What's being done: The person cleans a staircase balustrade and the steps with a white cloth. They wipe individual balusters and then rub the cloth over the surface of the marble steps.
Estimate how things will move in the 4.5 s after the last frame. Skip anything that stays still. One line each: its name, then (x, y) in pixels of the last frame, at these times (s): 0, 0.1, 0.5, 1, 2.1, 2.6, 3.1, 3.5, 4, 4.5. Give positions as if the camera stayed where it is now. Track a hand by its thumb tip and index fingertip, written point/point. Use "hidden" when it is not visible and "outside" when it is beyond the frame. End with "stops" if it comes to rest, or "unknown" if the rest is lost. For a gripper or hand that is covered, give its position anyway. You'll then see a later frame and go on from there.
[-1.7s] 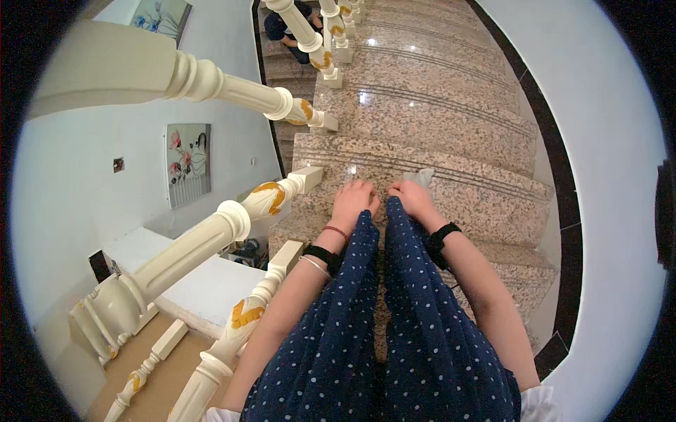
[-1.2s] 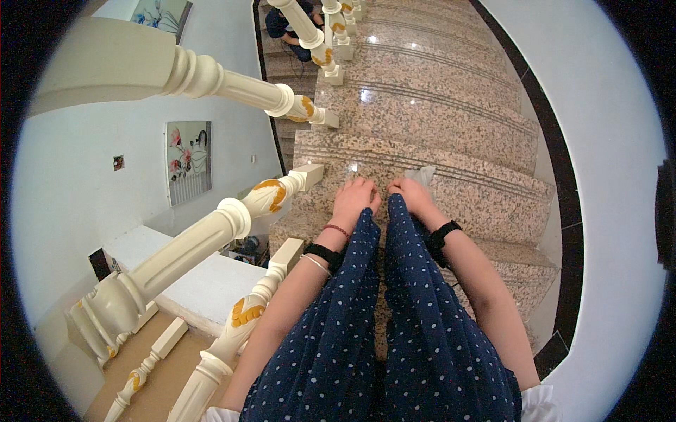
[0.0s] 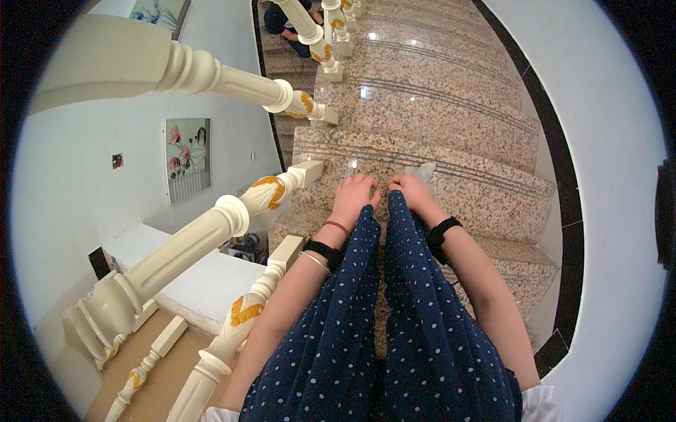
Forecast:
right hand: (390, 187)/(390, 187) (390, 187)/(390, 187) (391, 186)/(391, 186) (392, 188)/(392, 186) (393, 184)/(394, 184) (394, 184)/(393, 184) (394, 184)/(394, 184) (394, 183)/(395, 183) (402, 173)/(397, 174) (424, 185)/(432, 178)

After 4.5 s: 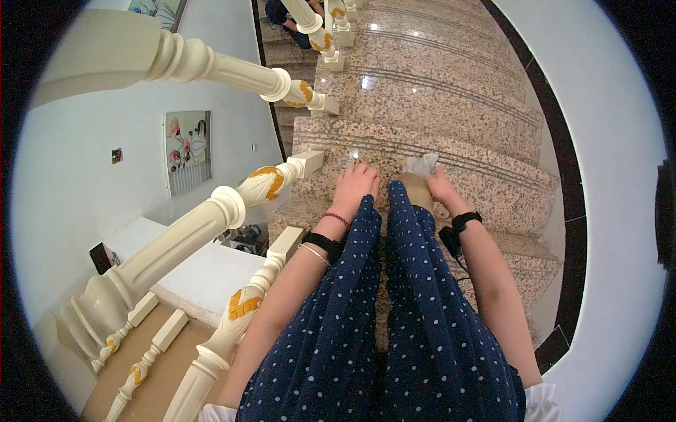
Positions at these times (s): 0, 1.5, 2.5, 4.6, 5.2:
left hand: (377, 180)/(375, 177) (378, 181)/(375, 177) (375, 179)/(380, 169) (332, 184)/(332, 195) (333, 181)/(332, 192)
right hand: (426, 176)/(434, 169) (420, 209)/(424, 205) (420, 213)/(425, 208) stops

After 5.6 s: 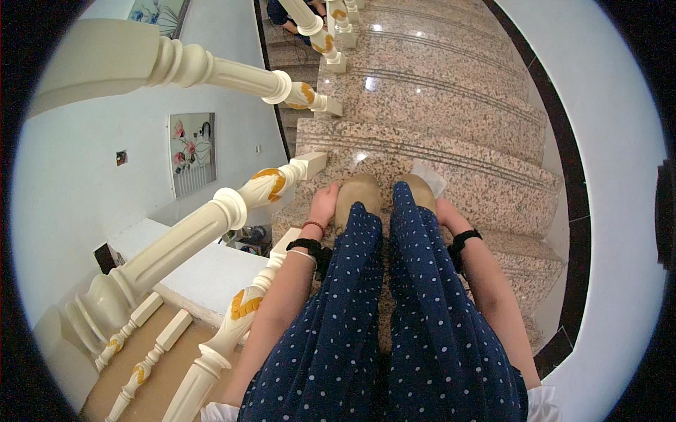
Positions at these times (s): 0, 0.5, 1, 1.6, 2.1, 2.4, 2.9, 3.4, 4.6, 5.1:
white cloth: (429, 176) (427, 175) (417, 133) (362, 151) (284, 83) (286, 82) (311, 168) (312, 167) (310, 175) (290, 169)
left hand: (336, 183)/(336, 194) (336, 181)/(336, 192) (347, 161)/(349, 151) (334, 123)/(335, 111) (260, 101)/(243, 93) (276, 112)/(258, 97) (320, 168)/(321, 161) (301, 177)/(295, 169) (295, 176)/(291, 167) (289, 177)/(280, 167)
right hand: (424, 213)/(431, 211) (427, 210)/(433, 209) (426, 144)/(436, 149) (341, 129)/(346, 120) (326, 70)/(322, 52) (306, 69)/(300, 48) (318, 170)/(313, 162) (321, 180)/(313, 172) (319, 188)/(307, 163) (302, 166)/(291, 155)

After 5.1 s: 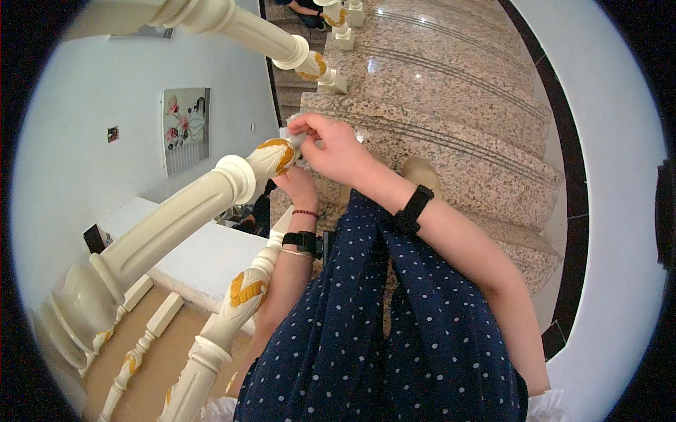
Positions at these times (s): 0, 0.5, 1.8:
white cloth: (296, 141) (303, 137) (257, 146)
left hand: (293, 150)/(283, 139) (299, 147)/(292, 138) (272, 157)/(243, 150)
right hand: (311, 138)/(299, 125) (316, 141)/(300, 119) (281, 164)/(257, 147)

